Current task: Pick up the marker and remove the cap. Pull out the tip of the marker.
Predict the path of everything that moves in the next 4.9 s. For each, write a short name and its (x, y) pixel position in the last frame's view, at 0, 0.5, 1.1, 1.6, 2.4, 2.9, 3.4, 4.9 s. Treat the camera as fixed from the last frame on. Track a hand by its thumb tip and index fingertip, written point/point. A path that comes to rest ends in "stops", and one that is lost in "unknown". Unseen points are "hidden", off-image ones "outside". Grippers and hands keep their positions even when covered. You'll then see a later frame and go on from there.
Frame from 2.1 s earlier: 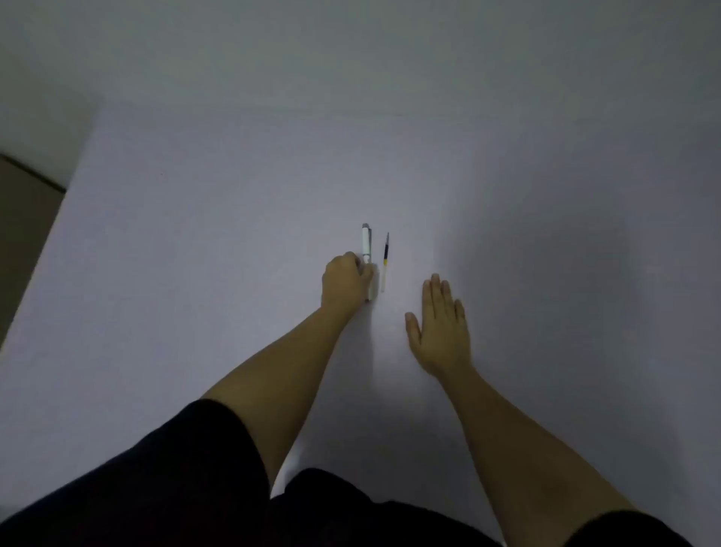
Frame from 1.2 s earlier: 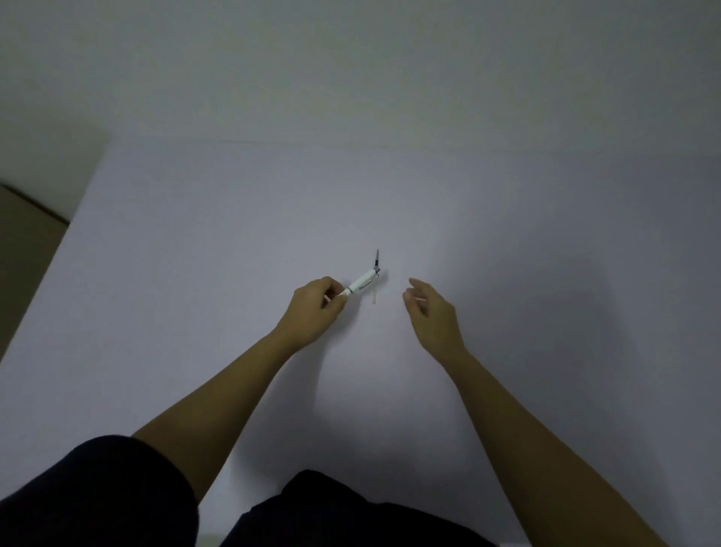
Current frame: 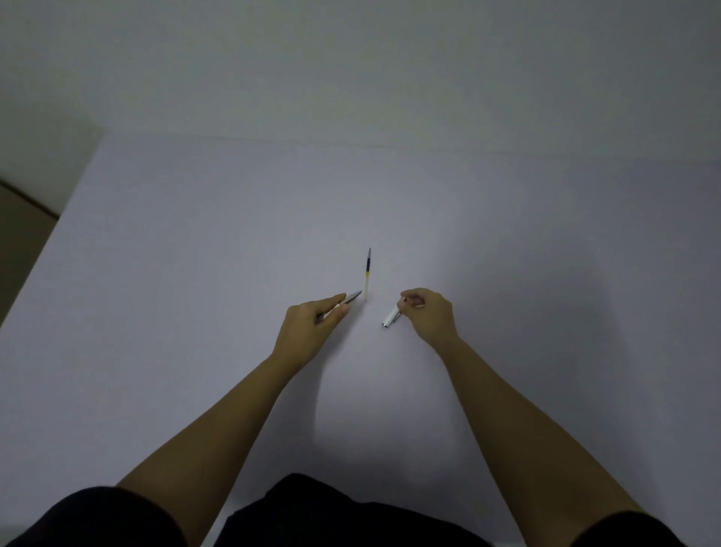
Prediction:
white marker body: (332, 310) (331, 306) (341, 300) (349, 311) (352, 307) (356, 304) stops
gray conical marker tip: (353, 297) (353, 293) (367, 299) (383, 307) (386, 305) (385, 302) (383, 303) (383, 297)
left hand: (345, 306)/(343, 294) (344, 302)/(342, 289) (344, 304)/(350, 285) (356, 311)/(340, 329) (358, 316)/(340, 313) (358, 309)/(340, 310) (356, 310)/(343, 310) (357, 302)/(345, 312)
right hand: (402, 304)/(403, 297) (405, 301)/(411, 291) (372, 289)/(373, 305) (379, 308)/(374, 294) (375, 310)/(374, 302) (384, 287)/(381, 309) (391, 293)/(389, 313) (387, 283)/(389, 291)

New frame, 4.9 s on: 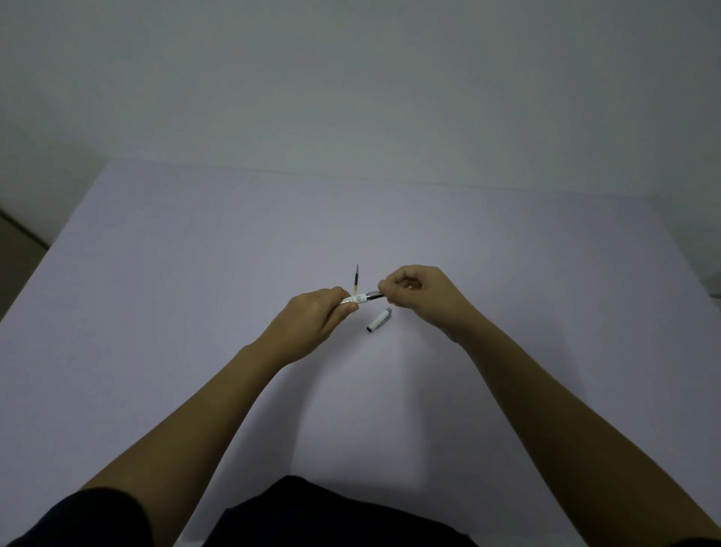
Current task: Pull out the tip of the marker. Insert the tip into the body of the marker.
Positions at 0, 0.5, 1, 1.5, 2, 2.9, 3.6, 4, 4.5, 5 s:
white marker body: (349, 300) (346, 295) (338, 303) (338, 289) (340, 286) (329, 276) (323, 267) (310, 267) (305, 260) (329, 261)
gray conical marker tip: (375, 294) (373, 285) (399, 266) (392, 329) (385, 323) stops
white ink cartridge with black point: hidden hidden (361, 289) (358, 276) (361, 272) (374, 271) (369, 291) (372, 291) stops
clear ink cartridge with black and yellow bands: (356, 286) (356, 286) (356, 286) (356, 286) (356, 286) (356, 286) (356, 286) (353, 283) (351, 238) (383, 235)
left hand: (352, 300)/(340, 312) (349, 295)/(342, 305) (336, 303)/(338, 320) (337, 290)/(338, 305) (340, 285)/(341, 301) (331, 273)/(324, 294) (326, 266)/(319, 285) (309, 268)/(306, 287) (303, 264)/(306, 269) (324, 264)/(330, 263)
right hand: (378, 283)/(380, 290) (379, 284)/(380, 278) (407, 261)/(410, 257) (396, 320)/(403, 320) (395, 295)/(396, 297) (378, 254)/(382, 257) (370, 270)/(376, 273) (355, 273)/(361, 271) (359, 229)/(361, 227) (397, 228)/(402, 226)

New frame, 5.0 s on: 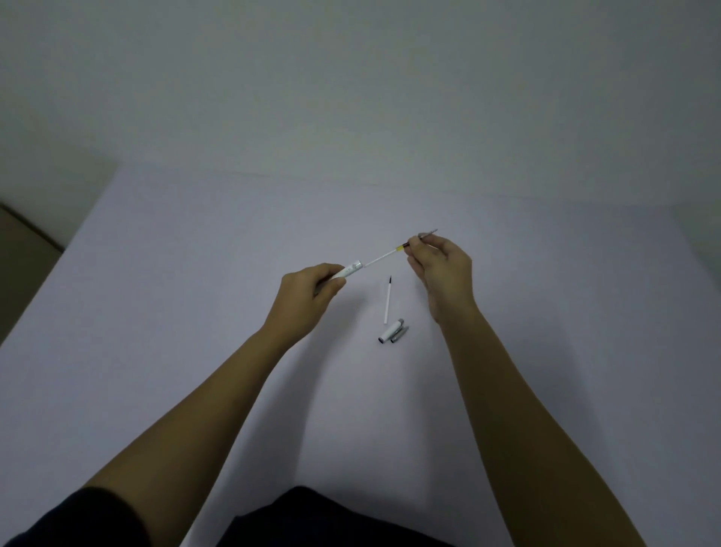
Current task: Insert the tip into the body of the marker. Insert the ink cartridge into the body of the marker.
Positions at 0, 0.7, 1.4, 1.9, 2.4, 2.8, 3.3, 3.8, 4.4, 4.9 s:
white marker body: (344, 273) (363, 280) (347, 268) (352, 272) (347, 275) (343, 288) (344, 292) (343, 290) (343, 288) (350, 289)
gray conical marker tip: (400, 334) (400, 334) (400, 334) (399, 333) (399, 336) (408, 320) (402, 274) (400, 269) (385, 276) (378, 281)
clear ink cartridge with black and yellow bands: (400, 248) (386, 268) (373, 252) (375, 258) (372, 260) (366, 276) (367, 283) (366, 283) (366, 282) hidden
left hand: (338, 276)/(344, 275) (359, 283)/(362, 281) (344, 271)/(347, 272) (348, 277)/(351, 277) (343, 279)/(346, 280) (339, 292)/(342, 288) (338, 295)/(345, 289) (338, 293)/(346, 289) (338, 292)/(344, 285) (345, 290)/(355, 283)
right hand: (413, 240)/(419, 238) (403, 252)/(395, 259) (411, 322)/(416, 320) (408, 326)/(411, 325) (406, 328)/(410, 331) (411, 311)/(412, 308) (413, 271)/(411, 268) (411, 266)/(408, 263) (395, 272)/(395, 265) (386, 280)/(383, 275)

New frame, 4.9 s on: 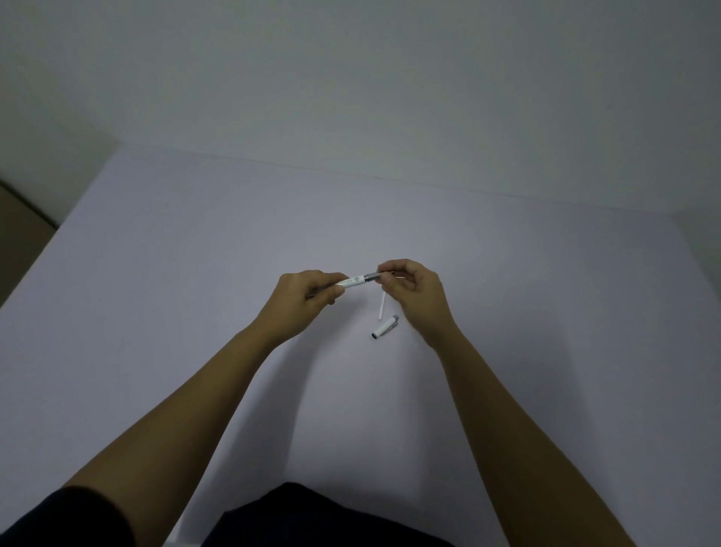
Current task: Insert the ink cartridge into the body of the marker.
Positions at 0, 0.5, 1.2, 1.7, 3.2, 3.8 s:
white marker body: (345, 283) (344, 285) (343, 277) (342, 266) stops
gray conical marker tip: (373, 276) (369, 278) (368, 272) (369, 261) (376, 264) (375, 263)
left hand: (339, 284)/(351, 277) (336, 288)/(346, 281) (335, 285)/(340, 270) (336, 270)/(345, 257) stops
right hand: (382, 275)/(379, 270) (378, 274)/(374, 277) (376, 261)/(372, 271) stops

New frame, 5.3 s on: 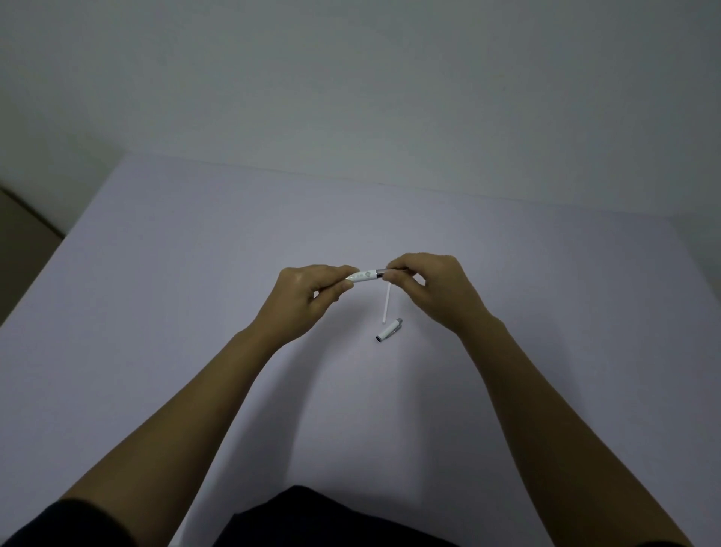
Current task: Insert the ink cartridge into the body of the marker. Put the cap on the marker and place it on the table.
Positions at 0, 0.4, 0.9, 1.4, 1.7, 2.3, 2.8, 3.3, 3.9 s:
white marker body: (355, 277) (354, 277) (337, 270) (339, 282) (340, 281) (340, 277) (344, 289) (361, 298) (363, 296)
white marker cap: (389, 329) (389, 329) (389, 329) (403, 282) (403, 266) (397, 262) (375, 274) (370, 272) (372, 267)
gray conical marker tip: (384, 273) (380, 273) (370, 260) (369, 275) (370, 273) (369, 269) hidden hidden hidden
left hand: (348, 279)/(360, 267) (347, 281)/(357, 268) (329, 274)/(337, 261) (332, 286)/(339, 276) (332, 285)/(339, 274) (332, 281)/(340, 269) (340, 293)/(340, 295) (360, 300)/(353, 316) (367, 301)/(358, 306)
right hand: (387, 273)/(384, 270) (384, 267)/(379, 270) (391, 320)/(407, 317) (408, 279)/(412, 280) (409, 263)/(412, 263) (403, 258)/(407, 255) (376, 271)/(377, 264) (403, 315)/(412, 298) (397, 328)/(410, 303)

